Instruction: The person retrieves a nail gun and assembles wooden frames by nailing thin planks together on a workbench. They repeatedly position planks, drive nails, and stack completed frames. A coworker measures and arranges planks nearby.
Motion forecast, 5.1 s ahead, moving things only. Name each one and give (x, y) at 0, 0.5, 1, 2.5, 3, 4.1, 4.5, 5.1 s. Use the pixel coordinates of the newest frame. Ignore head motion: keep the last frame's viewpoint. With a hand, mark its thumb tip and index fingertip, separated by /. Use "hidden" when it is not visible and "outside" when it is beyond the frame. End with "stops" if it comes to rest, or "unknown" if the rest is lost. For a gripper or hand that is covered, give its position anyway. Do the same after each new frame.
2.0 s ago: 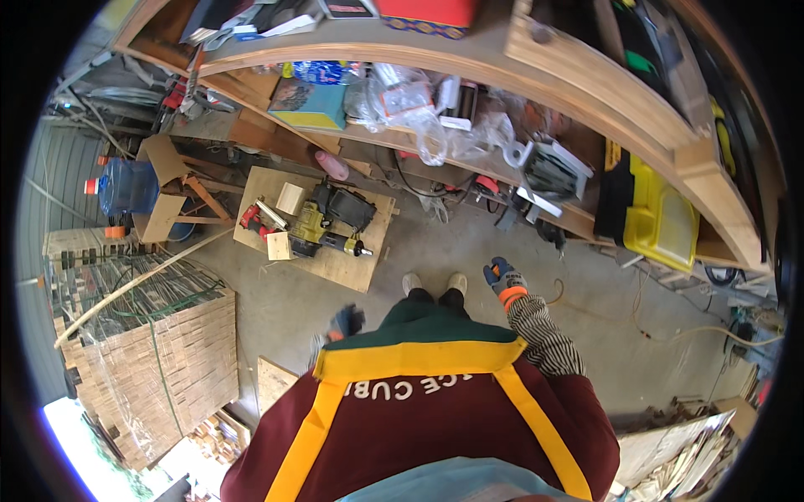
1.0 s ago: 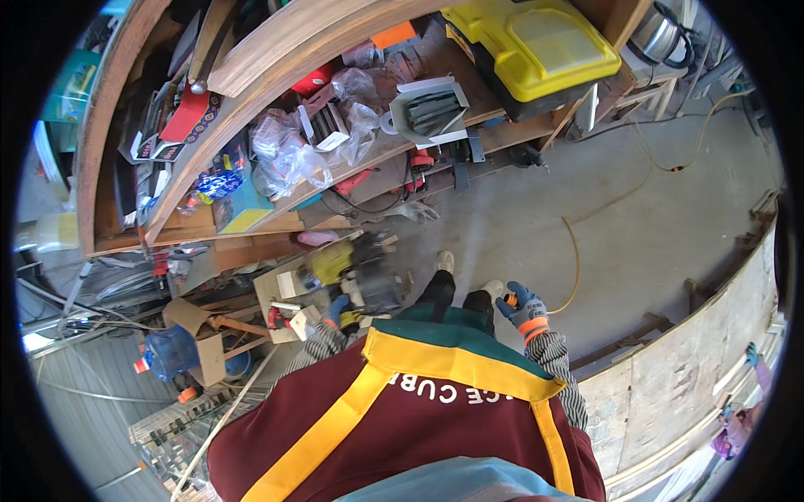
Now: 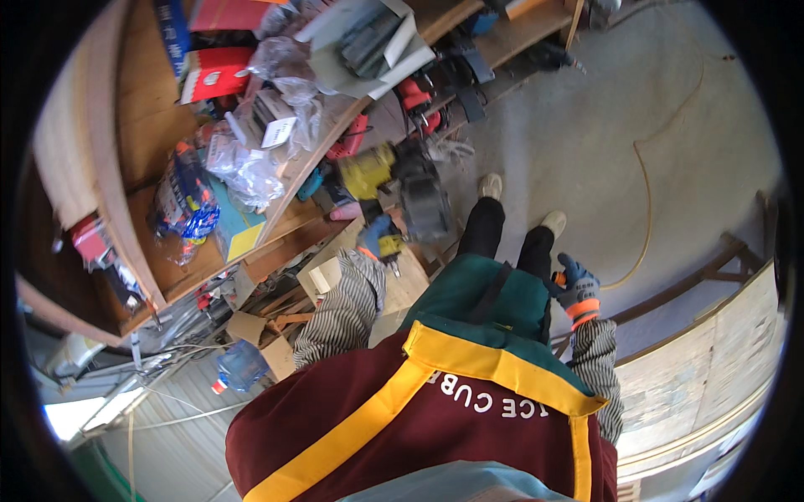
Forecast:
yellow and black coil nail gun: (394, 193) (352, 138) (359, 152) hidden hidden hidden hidden hidden
red pneumatic nail gun: (421, 93) (421, 93) (421, 93) (421, 93) (421, 93) (420, 68) (423, 96) (498, 170)
yellow air hose with orange coupler: (637, 148) (618, 138) (627, 132) (640, 145) (639, 139) (648, 137) (643, 128) (693, 175)
left hand: (380, 216)/(389, 222) (328, 154)/(334, 152) (330, 170)/(340, 166) (424, 112)/(428, 114) (432, 118)/(434, 118) (396, 28)/(384, 24) (399, 34)/(389, 31) (502, 175)/(502, 169)
right hand: (549, 283)/(560, 257) (540, 280)/(552, 258) (543, 273)/(554, 248) (560, 281)/(573, 263) (563, 274)/(577, 253) (577, 293)/(595, 274) (577, 289)/(597, 270) (647, 317)/(658, 302)

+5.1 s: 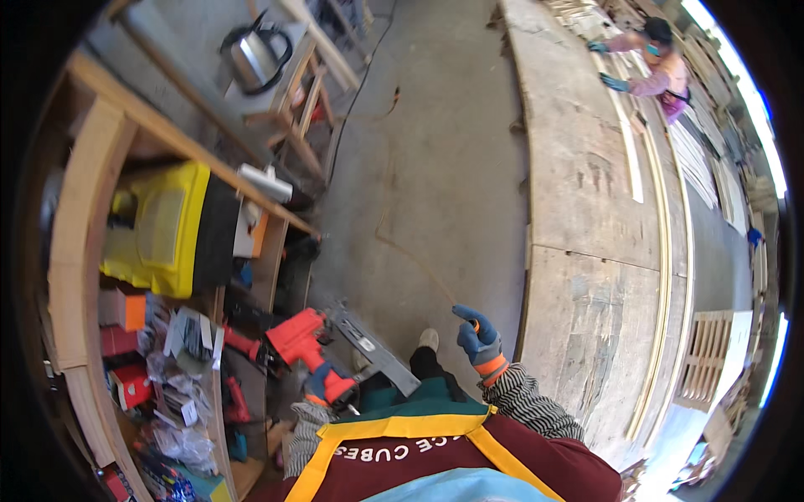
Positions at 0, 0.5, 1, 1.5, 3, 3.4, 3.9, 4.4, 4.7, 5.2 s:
red pneumatic nail gun: (319, 354) (339, 161) outside outside outside outside outside outside outside outside
yellow air hose with orange coupler: (382, 236) (510, 253) hidden hidden hidden hidden hidden outside outside outside
left hand: (319, 356)/(319, 351) (395, 227)/(397, 204) (497, 10)/(504, 24) outside outside outside outside outside outside outside
right hand: (458, 327)/(455, 311) (577, 289)/(564, 267) (512, 180)/(502, 170) (526, 79)/(522, 75) (522, 14)/(526, 14) (526, 1)/(526, 4) outside outside outside outside

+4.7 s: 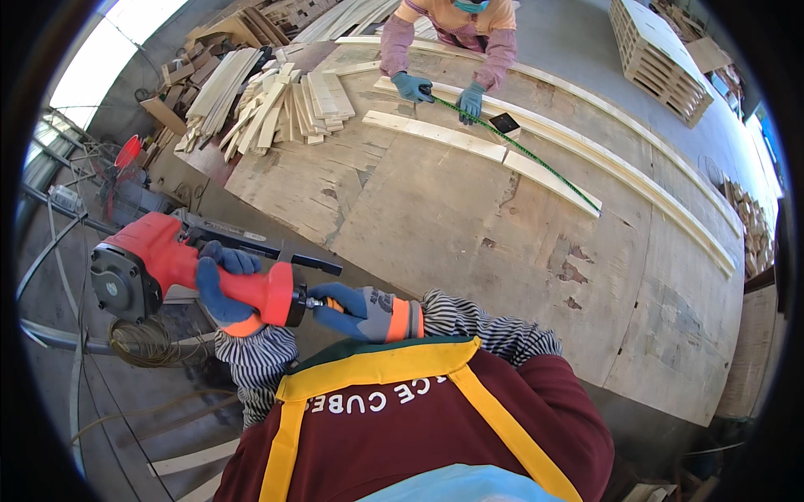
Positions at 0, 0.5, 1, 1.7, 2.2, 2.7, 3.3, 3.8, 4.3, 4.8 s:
red pneumatic nail gun: (188, 270) (202, 245) (218, 250) (361, 259) (498, 213) (506, 224) (501, 228) (493, 219) (511, 254) (521, 265)
yellow air hose with orange coupler: (144, 412) (139, 416) (144, 417) (427, 359) (524, 313) (530, 323) (532, 320) (524, 318) (277, 333) (428, 305)
left hand: (202, 266)/(215, 247) (226, 252)/(243, 236) (243, 254)/(257, 247) (386, 282)/(384, 268) (388, 387)/(383, 394) (393, 358)/(385, 359) (404, 345)/(396, 345) (375, 359)/(367, 356) (381, 335)/(379, 326) (395, 229)/(397, 209)
right hand: (320, 319)/(311, 301) (316, 335)/(311, 324) (319, 334)/(316, 326) (378, 296)/(372, 277) (498, 236)/(500, 228) (509, 246)/(510, 232) (503, 248)/(506, 241) (501, 244)/(503, 233) (523, 276)/(526, 259) (527, 289)/(528, 278)

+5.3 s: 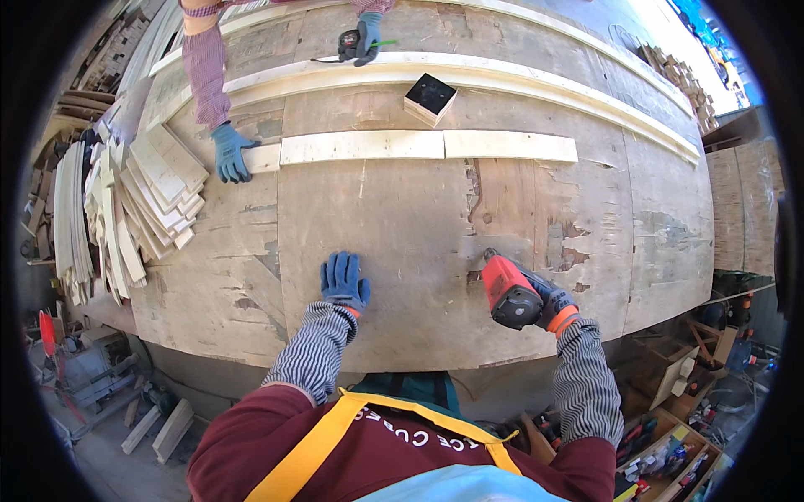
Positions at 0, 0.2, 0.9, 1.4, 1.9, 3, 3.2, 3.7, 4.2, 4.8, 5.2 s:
red pneumatic nail gun: (510, 291) (511, 290) (530, 295) (528, 288) (529, 289) (499, 284) (487, 274) stops
wooden block with black top: (430, 99) (430, 99) (430, 99) (430, 99) (430, 99) (430, 99) (430, 99) (430, 99) (431, 94) (453, 104) (441, 107)
left hand: (364, 283)/(354, 256) (365, 282)/(355, 256) (364, 283)/(355, 257) (362, 282)/(352, 257) (362, 282)/(353, 256) (365, 287)/(354, 260) (365, 286)/(355, 259) (364, 287)/(355, 261) (367, 288)/(357, 261) (363, 287)/(353, 260) (366, 232)/(354, 199)
right hand: (523, 306)/(517, 275) (524, 308)/(517, 273) (530, 319)/(545, 291) (524, 313)/(546, 291) (519, 313)/(547, 286) (515, 298)/(532, 278) (490, 226)/(501, 201) (447, 160)/(454, 145) (437, 119)/(455, 80) (461, 133)/(461, 92) (492, 172)/(491, 126)

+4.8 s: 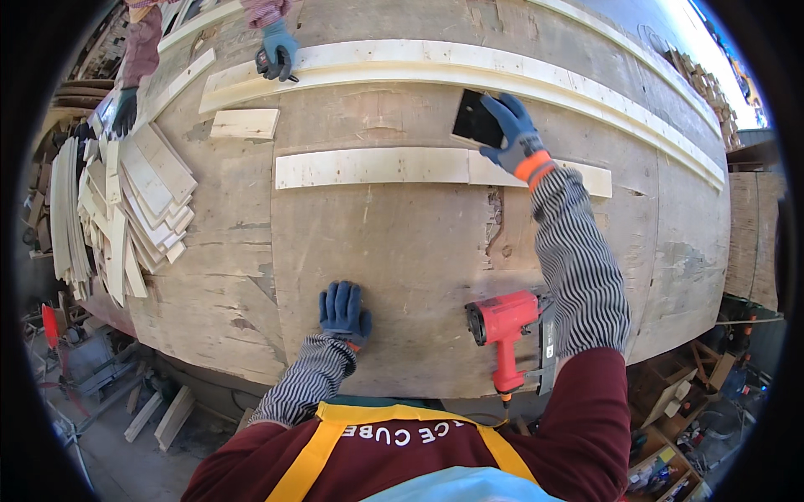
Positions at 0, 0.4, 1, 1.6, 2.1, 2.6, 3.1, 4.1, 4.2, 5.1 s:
long pale wooden plank: (372, 166) (372, 166) (303, 234) (291, 263) (291, 262) (302, 258) (299, 254) (312, 255) stops
short pale wooden plank: (546, 173) (539, 172) (462, 214) (426, 253) (429, 259) (435, 266) (428, 279) stops
left hand: (366, 314)/(356, 287) (371, 258)/(358, 222) (322, 251)/(313, 210) (309, 282)/(301, 244) (365, 286)/(356, 238) (379, 278)/(376, 239) (281, 260)/(255, 230) (220, 299)/(208, 279) (228, 295)/(216, 276) (286, 279)/(272, 260)
right hand: (486, 150)/(489, 101) (515, 194)/(520, 142) (445, 236)/(433, 193) (419, 270)/(412, 230) (418, 274)/(412, 234) (421, 274)/(415, 239) (436, 281)/(447, 253) (382, 284)/(386, 239) (389, 281)/(393, 234) (449, 275)/(448, 224)

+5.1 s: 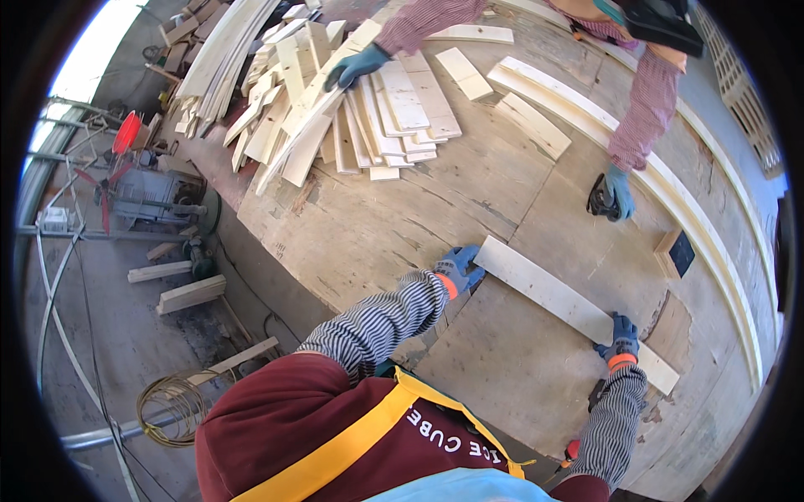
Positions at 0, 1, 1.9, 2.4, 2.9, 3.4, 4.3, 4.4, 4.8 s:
long pale wooden plank: hidden (502, 187) (394, 247) (399, 236) (399, 234) (402, 231) (410, 226) stops
left hand: (478, 273)/(474, 247) (490, 213)/(521, 184) (387, 259)/(401, 227) (390, 248)/(407, 213) (388, 243)/(407, 209) (396, 246)/(416, 205) (470, 283)/(485, 245) stops
right hand: (596, 350)/(617, 312) (547, 358)/(574, 338) (596, 350)/(617, 313) (602, 356)/(622, 320) (604, 357)/(622, 320) (600, 356)/(621, 320) (602, 356)/(622, 320) (601, 355)/(620, 319) (597, 347)/(615, 319)

